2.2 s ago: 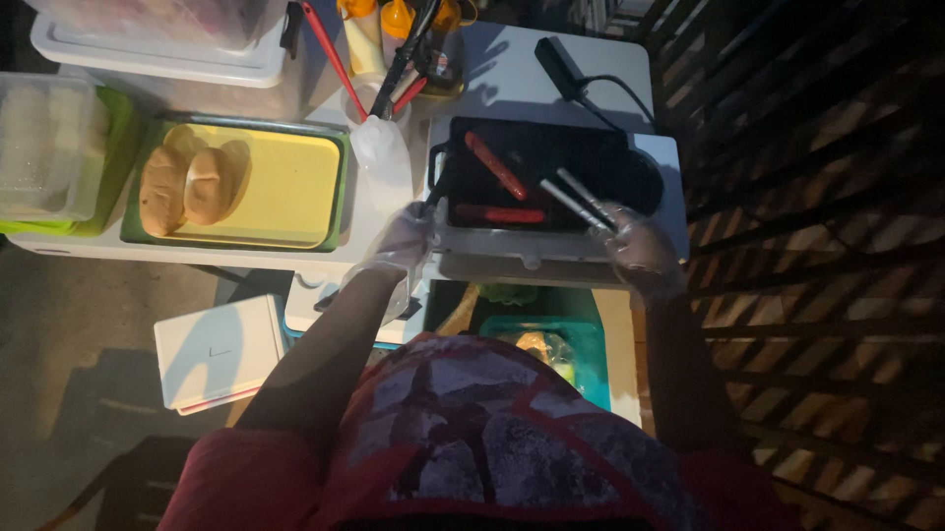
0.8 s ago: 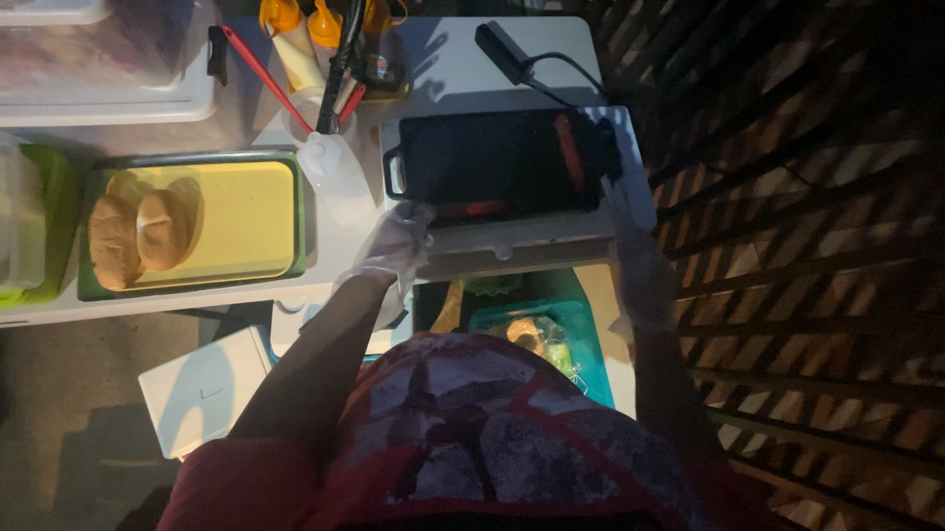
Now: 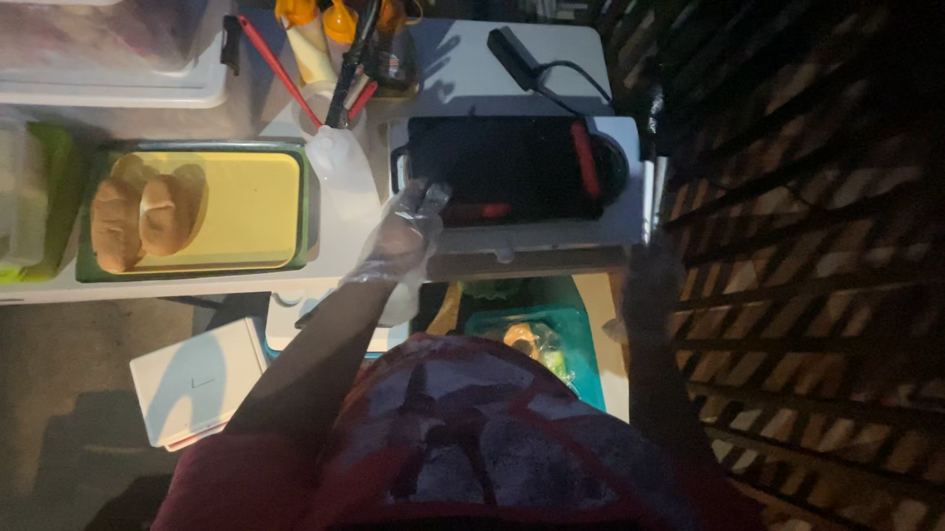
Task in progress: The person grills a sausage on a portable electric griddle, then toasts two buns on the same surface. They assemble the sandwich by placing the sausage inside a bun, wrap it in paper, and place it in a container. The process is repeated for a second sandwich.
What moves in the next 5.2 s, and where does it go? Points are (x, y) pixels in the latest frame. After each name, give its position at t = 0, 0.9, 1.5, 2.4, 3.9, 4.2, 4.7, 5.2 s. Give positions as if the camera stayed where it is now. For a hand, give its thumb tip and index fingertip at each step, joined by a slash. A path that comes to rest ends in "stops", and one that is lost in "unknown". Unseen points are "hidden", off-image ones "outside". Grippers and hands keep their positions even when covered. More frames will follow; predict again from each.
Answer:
metal tongs with black tips: (654, 174) (540, 172) (388, 65) (341, 36) (363, 55) stops
black utensil: (437, 205) (406, 182) (348, 106) (338, 114) hidden hidden hidden hidden
red silicone spatula: (278, 69) (278, 69) (278, 69) (278, 69) outside (487, 9) (480, 109) (576, 131)
left hand: (440, 199)/(443, 195) (395, 228)/(398, 210) (338, 70)/(342, 72) (321, 46)/(319, 43) (262, 167)/(250, 131) (237, 201)/(229, 171) (243, 227)/(232, 202) (256, 245)/(244, 217)
right hand: (636, 246)/(640, 235) (564, 239)/(562, 228) (448, 56)/(449, 52) (382, 56)/(378, 26) outside (592, 56)/(601, 61) (542, 125)/(540, 117) (637, 144)/(650, 142)

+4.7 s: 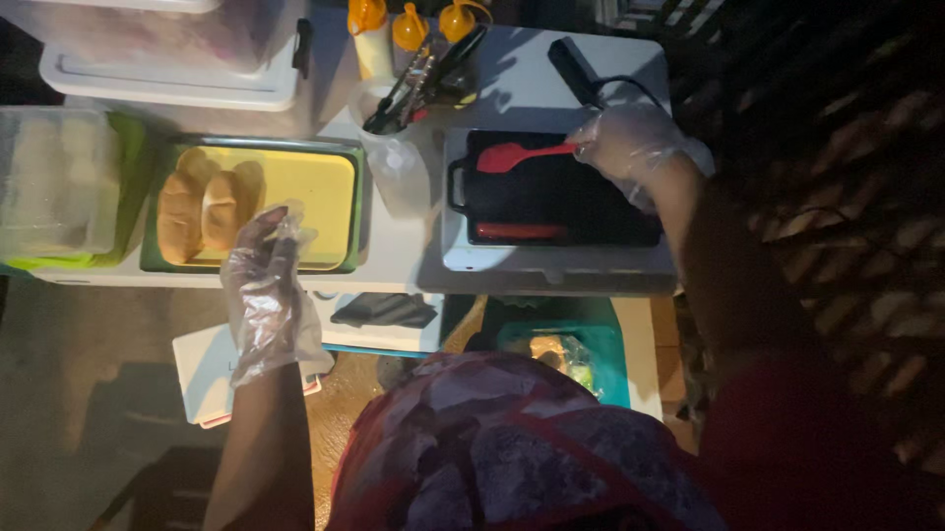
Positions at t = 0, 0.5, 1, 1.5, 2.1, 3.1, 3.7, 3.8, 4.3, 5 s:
red silicone spatula: (534, 152) (623, 162) (576, 207) (559, 202) (571, 212) (533, 187) (530, 182) (516, 183) (516, 189) (634, 208)
left hand: (290, 239)/(281, 214) (300, 256)/(291, 229) (317, 242)/(314, 220) (346, 232)/(341, 202) (473, 180)/(475, 139) (359, 195)/(359, 166) (337, 190)/(343, 164) (335, 191)/(345, 165) (352, 193)/(358, 167) (357, 197)/(364, 170)
right hand: (587, 151)/(585, 143) (683, 172)/(697, 170) (589, 259)/(591, 226) (573, 267)/(575, 235) (581, 285)/(588, 257) (551, 249)/(556, 226) (532, 245)/(544, 217) (524, 238)/(538, 213) (510, 259)/(530, 217) (627, 265)/(625, 266)

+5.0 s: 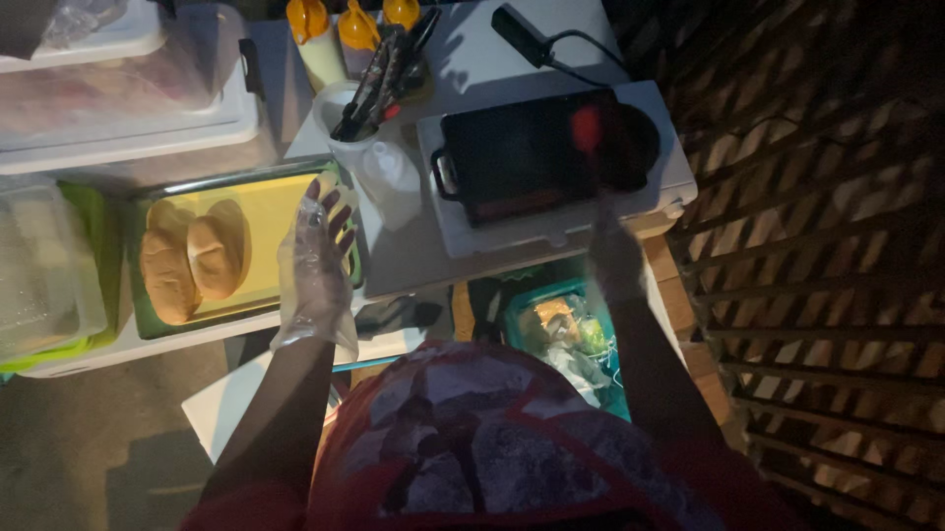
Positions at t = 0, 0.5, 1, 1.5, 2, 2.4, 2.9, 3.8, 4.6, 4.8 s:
red silicone spatula: (595, 162) (592, 171) (595, 177) (379, 107) (358, 106) (351, 95) stops
split hot dog bun: (213, 257) (213, 257) (213, 257) (213, 257) (210, 248) (210, 244) (319, 205) (379, 251) (460, 250) (445, 271)
golden hot dog bun: (167, 274) (167, 274) (167, 274) (167, 274) (167, 274) (167, 274) (167, 274) (167, 274) (194, 274) (182, 266)
left hand: (312, 214)/(314, 184) (294, 218)/(302, 191) (241, 234)/(230, 201) (87, 300)/(84, 280) (247, 253)/(210, 224) (243, 243)/(196, 206) (349, 235)/(328, 164) (388, 248)/(381, 196) (230, 274)/(194, 241) (202, 268)/(168, 237)
right hand: (602, 220)/(600, 221) (598, 241)/(607, 204) (603, 241)/(609, 214) (397, 68)/(405, 55) (364, 73)/(344, 68) (366, 100)/(366, 36) (356, 254)/(359, 185) (405, 250)/(398, 206) (469, 235)/(442, 222) (466, 245)/(435, 241)

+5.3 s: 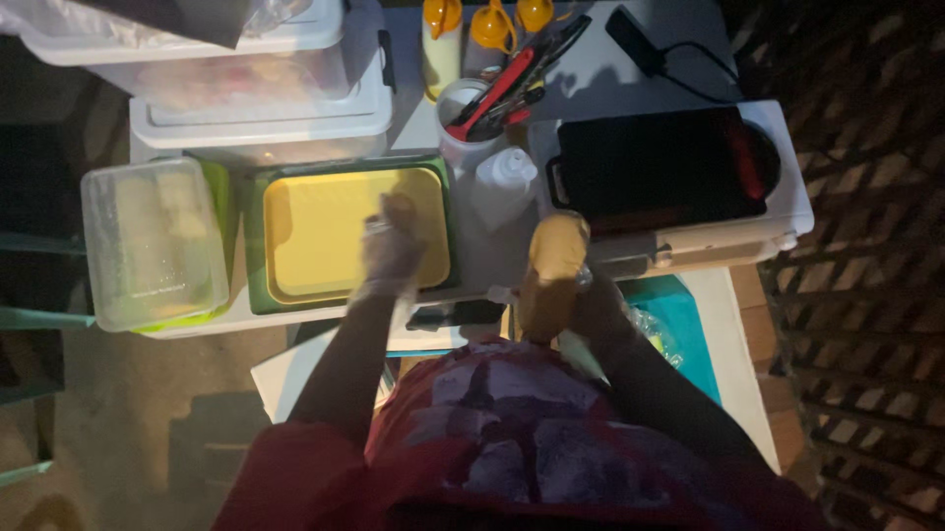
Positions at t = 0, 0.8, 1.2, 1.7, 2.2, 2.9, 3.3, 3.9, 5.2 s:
split hot dog bun: (554, 273) (579, 277) (561, 275) (579, 286) (611, 289) (535, 281) (531, 264) (532, 263) (560, 194)
golden hot dog bun: (396, 229) (368, 260) (337, 255) hidden hidden (283, 45) (283, 45) hidden hidden
left hand: (417, 236)/(379, 193) (386, 233)/(383, 217) (362, 229)/(338, 217) (260, 23)/outside outside (547, 284)/(539, 242) (524, 272)/(512, 236) (519, 267)/(501, 240) (551, 198)/(522, 171)
right hand: (578, 264)/(543, 257) (607, 261)/(571, 251) (587, 261)/(550, 252) (610, 278)/(571, 266) (645, 281)/(604, 267) (547, 291)/(517, 243) (540, 269)/(530, 220) (542, 270)/(540, 226) (579, 189)/(583, 177)

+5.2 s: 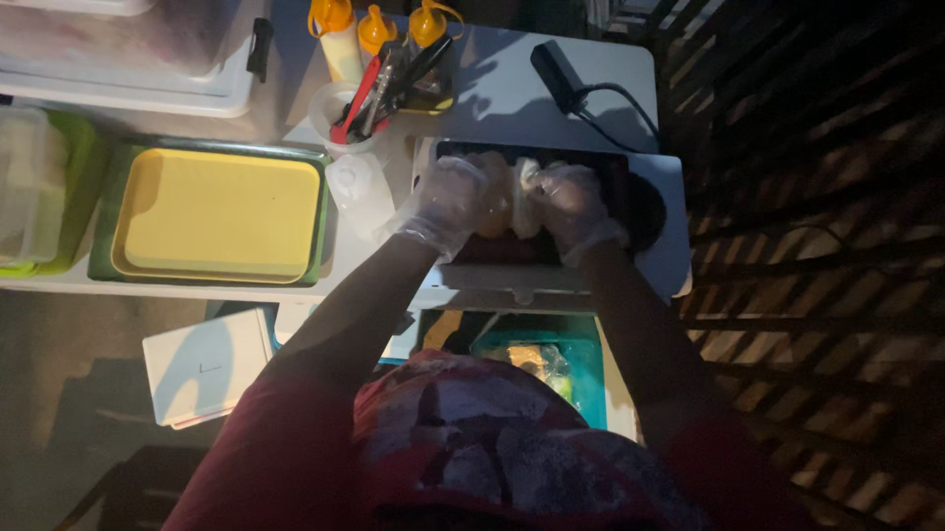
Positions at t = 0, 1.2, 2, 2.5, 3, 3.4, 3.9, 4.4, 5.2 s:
left hand: (497, 199)/(472, 168) (507, 215)/(490, 177) (506, 182)/(485, 175) (510, 198)/(498, 182) (505, 208)/(495, 182) (516, 229)/(496, 196) (509, 238)/(491, 194) (490, 145)/(496, 138) (493, 147)/(476, 136)
right hand: (525, 194)/(531, 184) (522, 212)/(522, 209) (522, 178)/(525, 183) (517, 204)/(517, 207) (522, 203)/(519, 213) (523, 224)/(526, 221) (526, 199)/(523, 199) (558, 139)/(546, 141) (551, 162)/(549, 155)

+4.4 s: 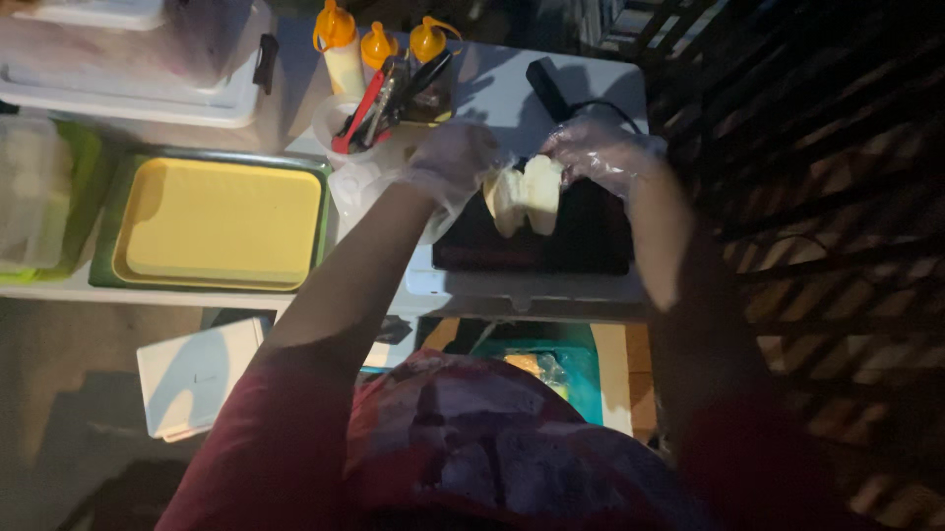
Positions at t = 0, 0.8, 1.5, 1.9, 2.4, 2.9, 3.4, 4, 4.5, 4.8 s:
split hot dog bun: (524, 196) (517, 201) (501, 200) (500, 222) (500, 211) (499, 210) (481, 209) (495, 210) stops
left hand: (495, 150)/(501, 143) (498, 152)/(481, 141) (482, 187)/(478, 188) (479, 214)/(478, 204) (487, 230)/(478, 217) (476, 224)/(469, 206) (459, 191)/(454, 169) (472, 231)/(462, 228) (491, 225)/(471, 216) (480, 215)/(468, 197)
right hand: (562, 145)/(550, 147) (554, 168)/(552, 161) (508, 210)/(509, 206) (507, 219)/(510, 218) (512, 201)/(517, 199) (511, 219)/(511, 220) (478, 201)/(473, 206) (498, 176)/(500, 176) (514, 207)/(516, 203) (520, 207)/(518, 210)

